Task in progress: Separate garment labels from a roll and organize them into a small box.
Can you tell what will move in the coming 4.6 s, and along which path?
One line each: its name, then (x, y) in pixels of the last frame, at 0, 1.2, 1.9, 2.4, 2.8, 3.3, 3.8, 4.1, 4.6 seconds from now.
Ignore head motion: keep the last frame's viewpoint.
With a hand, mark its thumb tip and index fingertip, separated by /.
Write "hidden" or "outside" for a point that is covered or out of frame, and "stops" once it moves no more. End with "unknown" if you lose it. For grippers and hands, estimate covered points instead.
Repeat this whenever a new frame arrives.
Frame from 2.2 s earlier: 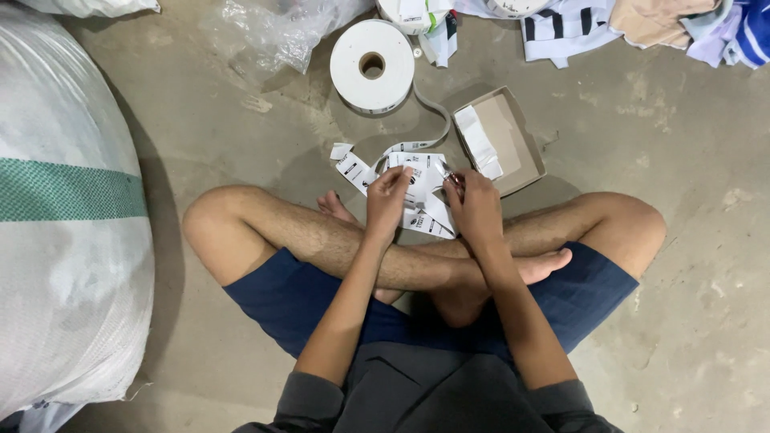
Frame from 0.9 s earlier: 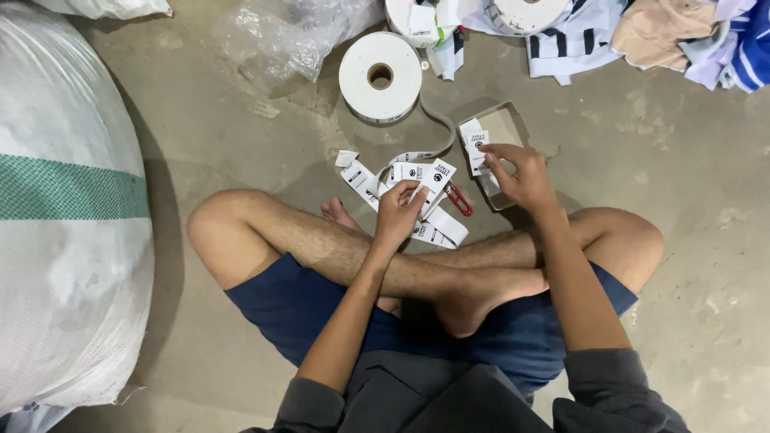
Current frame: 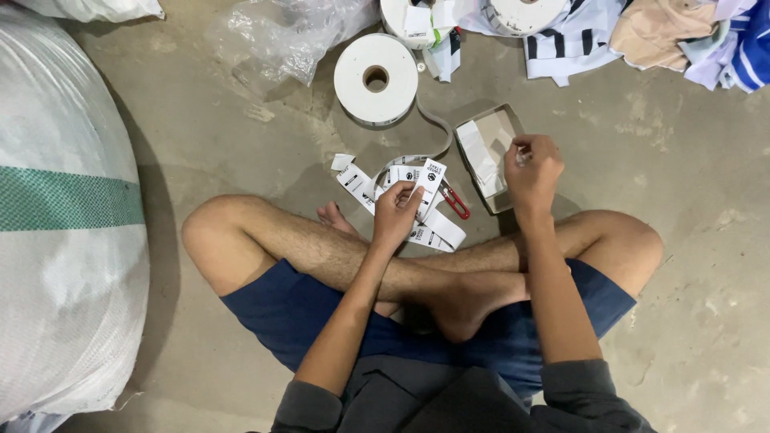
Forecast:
long printed white label strip: (422, 192) (423, 194) (417, 195) (413, 196) (424, 197) (439, 199) (423, 204) (427, 205) (429, 199)
single white garment label: (522, 155) (497, 132) (492, 140) stops
left hand: (421, 189)/(421, 187) (423, 191)/(423, 189) (431, 201)/(428, 187) (421, 201)/(388, 182) (432, 205)/(420, 177) (442, 208)/(439, 207) (406, 199)/(418, 180) (416, 199)/(427, 188) (422, 196)/(429, 181)
right hand: (519, 146)/(519, 142) (477, 156)/(493, 149) (496, 146)/(500, 138) (470, 167)/(472, 164) (442, 187)/(439, 212) (455, 183)/(455, 187) (434, 219)/(423, 209) (450, 198)/(441, 188) (438, 197)/(442, 183)

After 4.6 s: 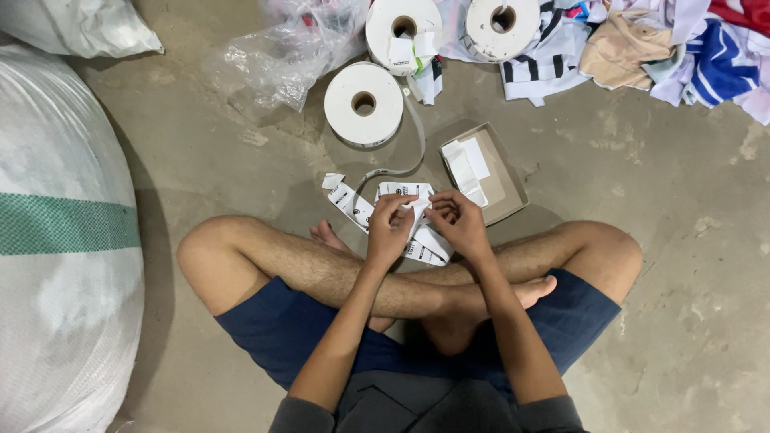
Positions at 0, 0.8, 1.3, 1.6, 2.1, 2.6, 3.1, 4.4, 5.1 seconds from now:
left hand: (411, 211)/(418, 196) (425, 215)/(420, 215) (417, 205)/(416, 203) (423, 204)/(422, 199) (419, 206)/(419, 202) (416, 206)/(418, 200) (397, 197)/(400, 188) (409, 209)/(419, 200) (411, 208)/(421, 190)
right hand: (427, 212)/(430, 198) (429, 203)/(432, 204) (419, 218)/(423, 215) (421, 224)/(425, 222) (421, 221)/(426, 221) (422, 218)/(425, 216) (428, 211)/(426, 213) (434, 232)/(421, 239) (428, 211)/(428, 209)

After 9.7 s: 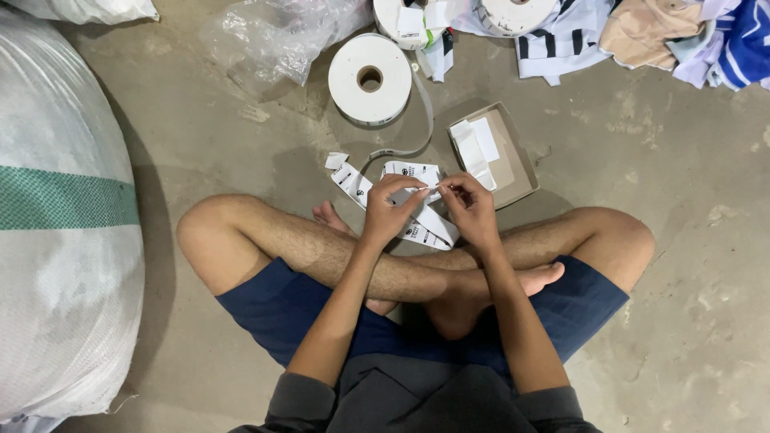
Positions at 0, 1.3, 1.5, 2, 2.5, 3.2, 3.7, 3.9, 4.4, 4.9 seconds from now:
long printed white label strip: (426, 197) (427, 197) (427, 197) (428, 198) (426, 197) (407, 195) (392, 198) (395, 198) (399, 195) (399, 193)
left hand: (426, 191)/(428, 184) (425, 189)/(427, 186) (426, 190)/(429, 187) (423, 188)/(426, 185) (423, 186)/(426, 184) (394, 169)/(397, 170) (353, 160)/(360, 178) (370, 162)/(377, 176) (395, 167)/(397, 177) (390, 165)/(393, 173)
right hand: (438, 187)/(438, 184) (439, 188)/(439, 185) (435, 191)/(436, 183) (438, 187)/(438, 186) (440, 187)/(440, 186) (451, 185)/(452, 182) (444, 203)/(453, 195) (450, 200)/(457, 196) (435, 190)/(434, 176) (430, 198)/(437, 181)

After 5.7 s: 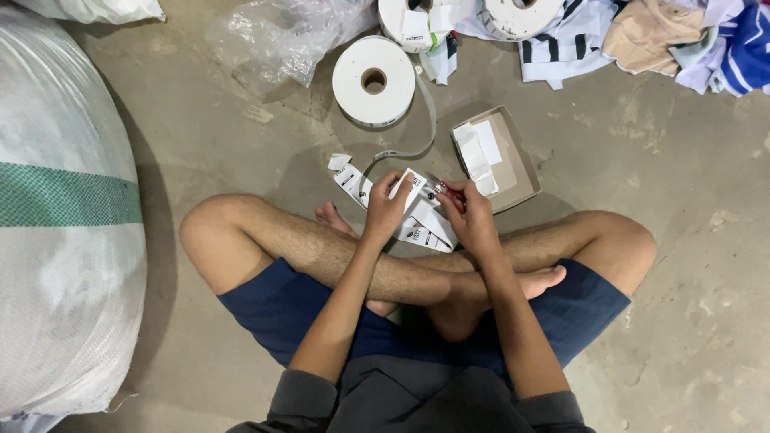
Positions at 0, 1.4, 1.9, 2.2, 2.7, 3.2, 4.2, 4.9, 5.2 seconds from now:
red thread snips: (446, 192) (456, 190) (454, 188) (451, 188) (461, 181) (450, 195) (460, 205) stops
long printed white label strip: (411, 195) (416, 196) (416, 195) (415, 193) (408, 195) (416, 202) (426, 201) stops
left hand: (412, 175)/(415, 179) (422, 185)/(417, 181) (426, 189)/(425, 193) (428, 187)/(424, 180) (413, 182)/(403, 179) (414, 196)/(420, 190) (429, 192)/(432, 187) stops
right hand: (435, 196)/(445, 184) (445, 192)/(455, 186) (443, 193)/(454, 184) (442, 196)/(452, 185) (456, 184)/(463, 175) (445, 201)/(455, 193) (436, 195)/(436, 190) stops

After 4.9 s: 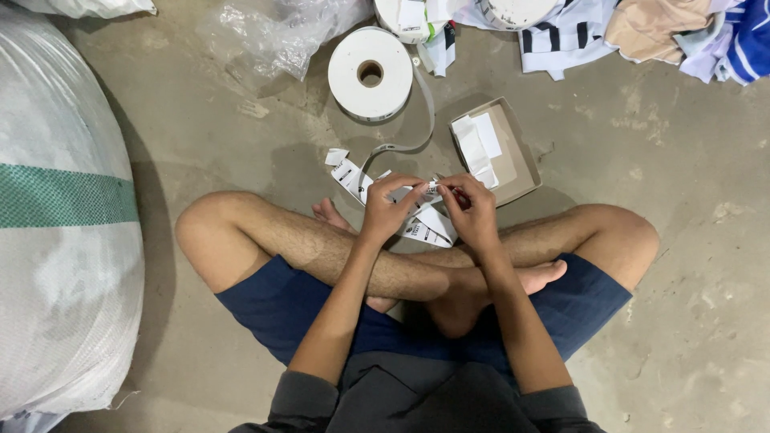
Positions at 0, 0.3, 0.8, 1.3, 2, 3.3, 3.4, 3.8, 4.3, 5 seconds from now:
left hand: (426, 185)/(430, 182) (428, 186)/(430, 183) (438, 203)/(440, 195) (423, 171)/(446, 186) (433, 176)/(455, 209) (444, 196)/(438, 193) (440, 192)/(437, 191) (433, 183)/(435, 177) stops
right hand: (439, 187)/(437, 185) (440, 187)/(439, 187) (467, 173)/(463, 174) (470, 171)/(466, 171) (453, 181)/(451, 180) (448, 179)/(453, 171) (451, 178)/(459, 170) (436, 189)/(450, 172) (437, 187)/(443, 175) (443, 186)/(443, 185)

